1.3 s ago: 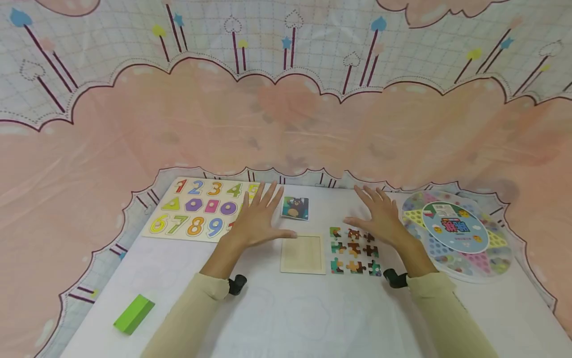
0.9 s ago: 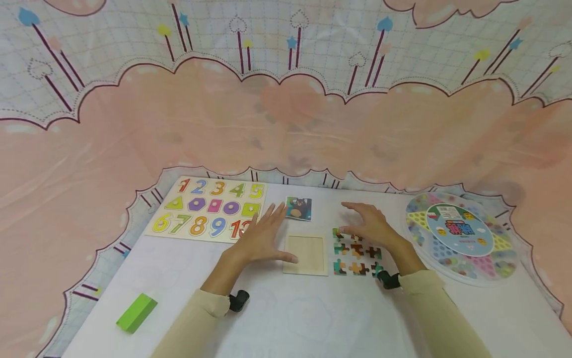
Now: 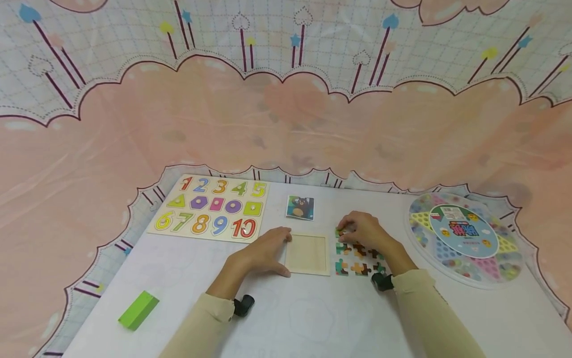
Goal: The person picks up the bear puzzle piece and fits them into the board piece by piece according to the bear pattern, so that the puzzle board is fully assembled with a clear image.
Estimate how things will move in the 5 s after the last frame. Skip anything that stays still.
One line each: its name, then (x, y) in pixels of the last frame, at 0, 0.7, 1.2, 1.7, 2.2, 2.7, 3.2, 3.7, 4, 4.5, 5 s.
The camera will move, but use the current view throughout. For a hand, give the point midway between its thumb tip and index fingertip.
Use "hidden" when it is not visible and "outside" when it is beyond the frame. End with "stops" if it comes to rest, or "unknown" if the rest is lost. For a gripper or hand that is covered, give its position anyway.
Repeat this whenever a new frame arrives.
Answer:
light green corner puzzle piece: (341, 233) (315, 236) (303, 241) (297, 240) stops
bear face puzzle piece: (359, 236) (359, 236) (359, 236) (359, 236) (359, 236) (359, 236) (359, 236) (359, 235) (359, 236) (358, 233) (338, 233)
right hand: (331, 235) (312, 237) (298, 242) (293, 241) (293, 241) (299, 231) (348, 227) (354, 234) (353, 236) (353, 232) (334, 229)

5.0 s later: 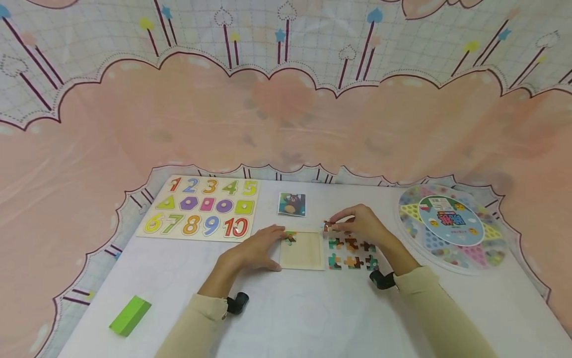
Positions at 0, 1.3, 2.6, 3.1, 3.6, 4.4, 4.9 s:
bear face puzzle piece: (330, 228) (301, 237) stops
right hand: (326, 225) (296, 239) (297, 238) (330, 220) (358, 224) (358, 232) (357, 230)

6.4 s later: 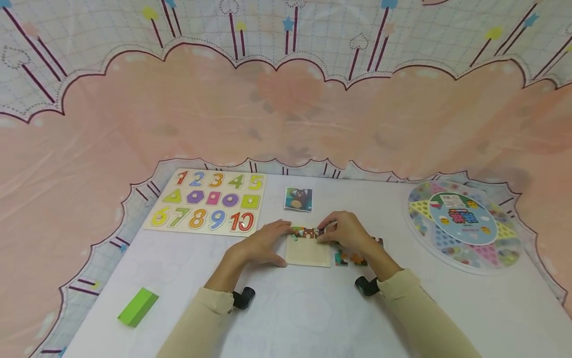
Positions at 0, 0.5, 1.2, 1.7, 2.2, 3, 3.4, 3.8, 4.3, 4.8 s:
green edge puzzle piece: (342, 240) (342, 240) (342, 240) (342, 240) (342, 240) (341, 240) (340, 236) (329, 233) (307, 239) (296, 243)
right hand: (311, 234) (311, 236) (312, 236) (318, 229) (334, 233) (336, 242) (337, 237) (326, 233) (304, 240) (292, 245)

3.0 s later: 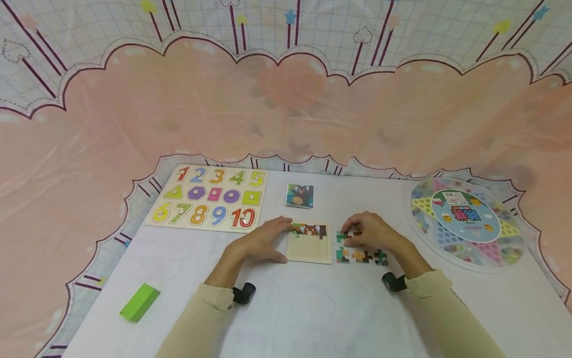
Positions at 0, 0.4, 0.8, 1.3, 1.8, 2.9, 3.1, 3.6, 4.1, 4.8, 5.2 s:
green edge puzzle piece: (342, 237) (342, 233) (330, 230) (308, 236) (298, 239) stops
right hand: (337, 239) (338, 233) (328, 230) (305, 237) (293, 241) (292, 242) (293, 240) (338, 221) (351, 234) (350, 240) (352, 239)

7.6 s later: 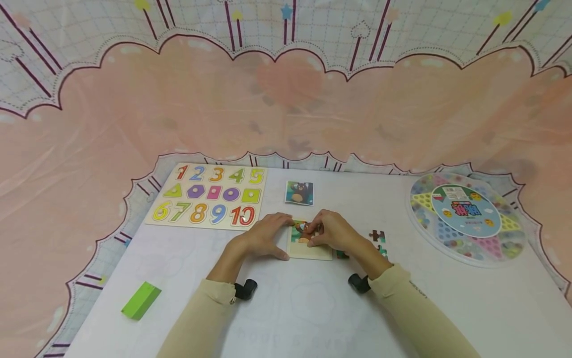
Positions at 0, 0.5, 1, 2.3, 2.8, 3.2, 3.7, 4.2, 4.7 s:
brown and teal edge puzzle piece: (377, 236) (377, 236) (377, 236) (377, 236) (377, 234) (362, 229) (335, 236) (324, 237) (319, 236)
right hand: (301, 240) (307, 233) (352, 215) (372, 236) (372, 237) (356, 232) (328, 237) (315, 237) (310, 238)

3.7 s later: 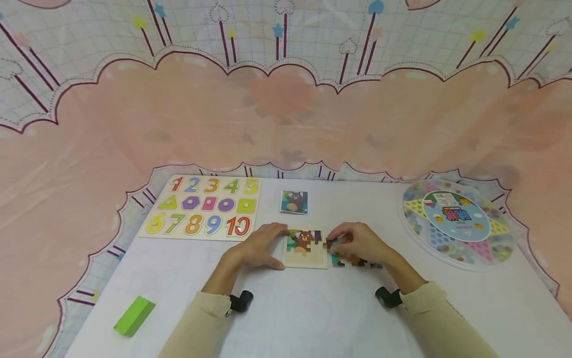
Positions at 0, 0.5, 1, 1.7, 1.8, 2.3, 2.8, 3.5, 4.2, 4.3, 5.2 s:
brown and teal edge puzzle piece: (331, 244) (319, 245) (314, 245) (316, 244) (316, 244) (316, 246) (316, 246) (316, 246) (316, 246) hidden hidden
teal corner puzzle piece: (338, 261) (338, 261) (338, 261) (338, 261) (338, 261) (338, 261) (337, 259) (338, 260) (323, 249) (317, 250) (293, 257)
right hand: (323, 245) (311, 246) (306, 247) (307, 247) (307, 247) (327, 246) (330, 260) (330, 263) (315, 249) (309, 250) (285, 259)

